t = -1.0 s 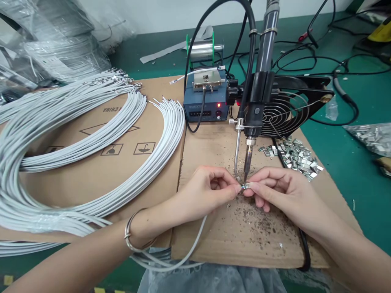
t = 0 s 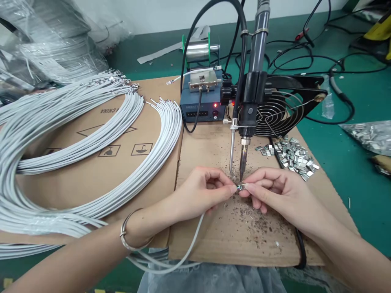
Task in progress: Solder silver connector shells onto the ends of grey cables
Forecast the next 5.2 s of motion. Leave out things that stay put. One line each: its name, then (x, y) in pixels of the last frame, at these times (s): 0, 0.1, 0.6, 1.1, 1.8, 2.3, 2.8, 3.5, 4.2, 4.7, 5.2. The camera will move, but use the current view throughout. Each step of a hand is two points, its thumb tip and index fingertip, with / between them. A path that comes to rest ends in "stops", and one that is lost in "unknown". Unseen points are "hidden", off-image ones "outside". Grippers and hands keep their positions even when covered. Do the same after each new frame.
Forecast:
grey cable: (194, 240) (194, 241) (207, 253) (219, 264) (221, 277) (226, 274) outside outside hidden hidden hidden
silver connector shell: (241, 186) (242, 188) (258, 209) (261, 216) (261, 230) (272, 281) outside outside hidden hidden hidden
left hand: (241, 189)/(235, 196) (242, 190)/(235, 197) (258, 234)/(244, 221) (266, 256)/(247, 233) (261, 235)/(268, 248) (259, 291)/outside outside outside (148, 222)/(155, 211) (113, 177)/(125, 176) unknown
right hand: (242, 185)/(243, 188) (243, 186)/(244, 189) (256, 206)/(260, 209) (260, 213)/(263, 214) (252, 242)/(268, 233) (254, 292)/(283, 282) outside outside unknown

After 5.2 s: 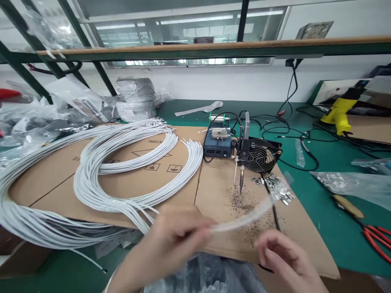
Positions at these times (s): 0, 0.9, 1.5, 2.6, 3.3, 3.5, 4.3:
grey cable: (235, 225) (239, 253) (235, 238) (233, 233) (238, 241) (233, 230) (242, 234)
left hand: (212, 227)/(214, 240) (247, 252)/(238, 261) (238, 239)/(233, 251) (235, 233)/(237, 243) (237, 243)/(240, 253) (233, 234)/(235, 241) (238, 240)/(240, 250)
right hand: (268, 248)/(255, 244) (240, 245)/(246, 258) (238, 234)/(235, 240) (240, 231)/(236, 228) (239, 230)/(237, 240) (235, 227)/(232, 228) (249, 218)/(260, 234)

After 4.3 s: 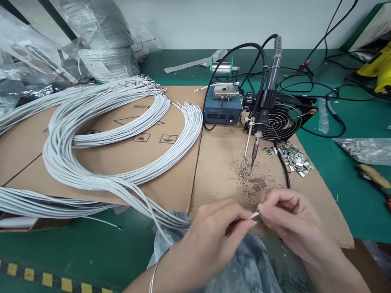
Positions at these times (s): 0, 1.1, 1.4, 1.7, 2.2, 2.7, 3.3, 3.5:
grey cable: (254, 216) (238, 212) (243, 217) (244, 217) (244, 218) (247, 217) (248, 226) (252, 231)
left hand: (248, 222)/(249, 231) (243, 216)/(240, 224) (247, 220)/(241, 225) (253, 221)/(243, 223) (253, 222)/(243, 223) (259, 222)/(243, 225) (251, 221)/(249, 234) (256, 226)/(251, 239)
right hand: (266, 199)/(279, 217) (243, 209)/(249, 222) (245, 213)/(252, 222) (246, 212)/(254, 226) (246, 215)/(250, 229) (250, 214)/(250, 222) (254, 222)/(251, 220) (253, 230)/(257, 236)

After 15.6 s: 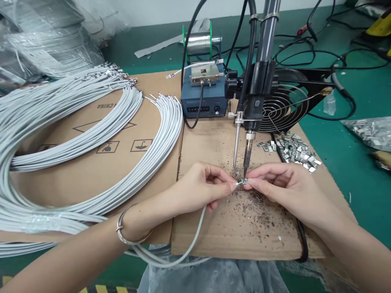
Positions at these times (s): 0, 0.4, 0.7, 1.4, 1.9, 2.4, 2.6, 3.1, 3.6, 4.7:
grey cable: (196, 237) (197, 237) (195, 238) (192, 239) (193, 239) (193, 238) (193, 238) (192, 269) (194, 283) (207, 287)
silver connector shell: (245, 181) (245, 184) (245, 184) (245, 182) (247, 182) (246, 182) (245, 183) (263, 206) (265, 215) (263, 221)
left hand: (241, 186)/(237, 191) (239, 190)/(240, 193) (234, 192)/(242, 193) (232, 188)/(241, 188) (234, 189)/(242, 190) (234, 188)/(242, 190) (232, 189)/(241, 192) (248, 215)/(253, 219) (255, 231)/(251, 233) (259, 248)/(243, 242)
right hand: (243, 184)/(244, 181) (245, 187)/(246, 186) (245, 186)/(246, 186) (245, 188)/(246, 182) (247, 181)/(247, 183) (247, 185)/(247, 184) (245, 187)/(246, 184) (263, 205)/(263, 209) (266, 212)/(265, 215) (265, 212)/(258, 219)

